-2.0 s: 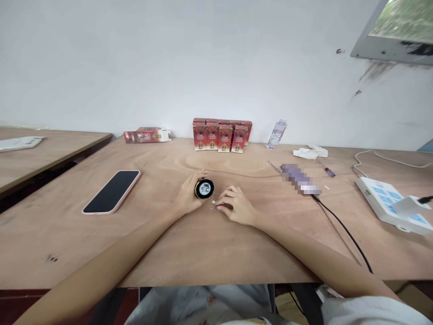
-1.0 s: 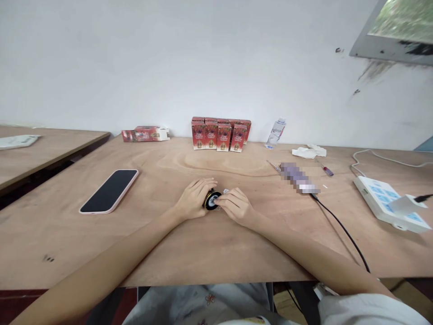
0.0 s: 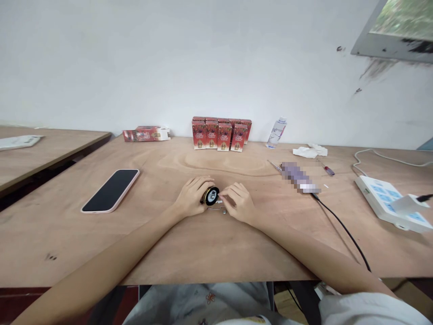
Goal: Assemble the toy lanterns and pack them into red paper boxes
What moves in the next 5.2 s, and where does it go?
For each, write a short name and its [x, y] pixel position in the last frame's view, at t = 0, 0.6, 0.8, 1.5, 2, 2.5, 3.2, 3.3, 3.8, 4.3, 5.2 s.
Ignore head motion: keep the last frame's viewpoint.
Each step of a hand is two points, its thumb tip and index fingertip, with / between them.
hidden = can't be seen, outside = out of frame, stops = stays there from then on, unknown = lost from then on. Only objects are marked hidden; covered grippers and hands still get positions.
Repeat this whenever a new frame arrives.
black and gold toy lantern: [210, 196] [207, 187] [205, 186] [205, 187] [206, 189] [208, 191] [211, 196] [211, 197] [214, 200] [208, 191] [209, 192]
silver button battery: hidden [217, 202] [217, 202] [217, 202] [217, 202] [218, 202] [217, 206] [215, 205] [215, 201] [208, 191] hidden
left hand: [207, 199]/[215, 188] [207, 192]/[209, 178] [201, 190]/[207, 176] [206, 188]/[207, 179] [207, 189]/[209, 180] [209, 190]/[211, 182] [214, 196]/[214, 187] [215, 197]/[215, 188] [216, 198]/[218, 190] [209, 191]/[210, 182] [211, 191]/[211, 183]
right hand: [222, 196]/[220, 199] [224, 218]/[222, 218] [226, 212]/[223, 216] [225, 207]/[218, 210] [220, 207]/[217, 209] [217, 210]/[220, 209] [219, 209]/[217, 210] [219, 208]/[217, 208] [218, 206]/[216, 206] [221, 197]/[220, 200] [214, 206]/[216, 203]

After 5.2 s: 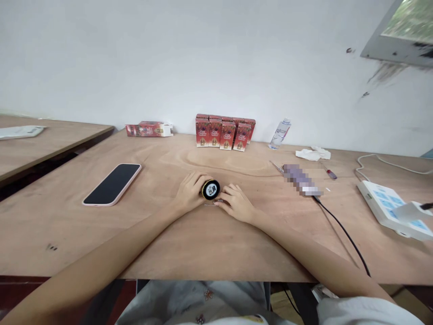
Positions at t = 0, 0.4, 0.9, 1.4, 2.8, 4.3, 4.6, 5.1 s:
left hand: [212, 189]/[213, 181] [213, 191]/[213, 181] [214, 192]/[213, 181] [213, 190]/[213, 182] [211, 190]/[214, 183] [219, 197]/[218, 187] [217, 196]/[218, 187] [213, 192]/[215, 184]
right hand: [215, 204]/[216, 201] [215, 204]/[213, 201] [217, 202]/[215, 202] [216, 202]/[218, 203] [220, 204]/[215, 207] [222, 202]/[216, 204] [223, 201]/[214, 202] [226, 188]/[226, 187]

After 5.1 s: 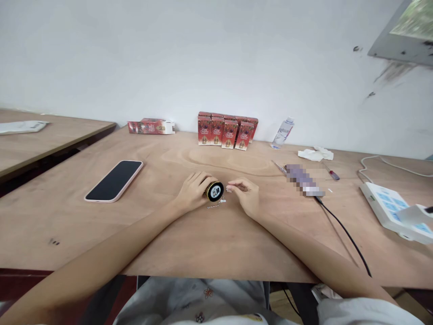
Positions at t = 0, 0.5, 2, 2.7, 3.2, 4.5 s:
black and gold toy lantern: [214, 191] [214, 191] [211, 186] [217, 196] [217, 196] [206, 182]
left hand: [215, 190]/[217, 183] [213, 190]/[217, 182] [209, 185]/[213, 178] [219, 195]/[220, 187] [219, 195]/[220, 186] [211, 185]/[206, 174]
right hand: [227, 186]/[228, 186] [227, 187]/[225, 187] [219, 196]/[222, 199] [222, 202]/[217, 201] [223, 200]/[218, 200] [229, 190]/[227, 187]

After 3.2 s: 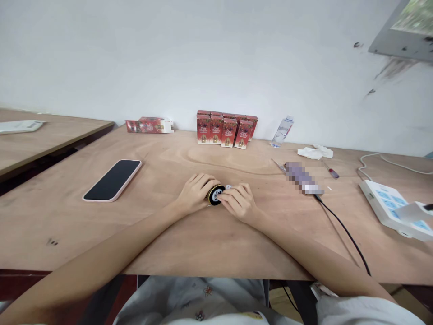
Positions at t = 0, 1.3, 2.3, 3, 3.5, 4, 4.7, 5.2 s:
black and gold toy lantern: [216, 195] [205, 181] [213, 192] [209, 185] stops
small white battery cover: [229, 187] [229, 187] [219, 192] [230, 229] [226, 219] [222, 210] [220, 209] [216, 205]
left hand: [218, 194]/[219, 185] [210, 184]/[205, 173] [217, 194]/[215, 183] [205, 185]/[210, 177] stops
right hand: [222, 199]/[217, 199] [229, 189]/[227, 186] [227, 197]/[216, 196] [222, 213]/[216, 209] [219, 217]/[223, 215] [225, 209]/[217, 208] [226, 210]/[216, 210] [222, 209]/[215, 210]

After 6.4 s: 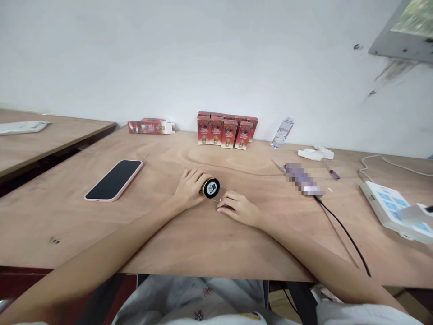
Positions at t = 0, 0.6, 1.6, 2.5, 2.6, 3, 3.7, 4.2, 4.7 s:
black and gold toy lantern: [210, 189] [213, 191] [216, 198] stops
small white battery cover: [219, 204] [217, 205] [222, 218] [222, 201] [221, 200] stops
left hand: [208, 187]/[212, 181] [210, 190]/[218, 178] [215, 198]/[223, 190] [220, 200]/[224, 189] stops
right hand: [218, 211]/[217, 209] [224, 211]/[218, 211] [225, 209]/[219, 210] [224, 203]/[221, 203] [224, 201]/[221, 202] [228, 196]/[220, 195] stops

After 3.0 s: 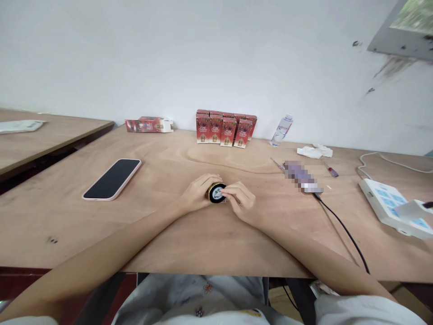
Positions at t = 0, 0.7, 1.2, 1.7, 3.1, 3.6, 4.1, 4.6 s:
black and gold toy lantern: [216, 192] [217, 193] [217, 194] [217, 195] [204, 177] [207, 178] stops
small white battery cover: [219, 193] [218, 194] [217, 195] [218, 196] [204, 176] [208, 178] stops
left hand: [222, 197]/[223, 184] [221, 197]/[224, 184] [221, 197]/[224, 185] [221, 197]/[224, 186] [211, 182]/[202, 166] [209, 184]/[209, 175] [207, 183]/[212, 178] [211, 188]/[212, 181]

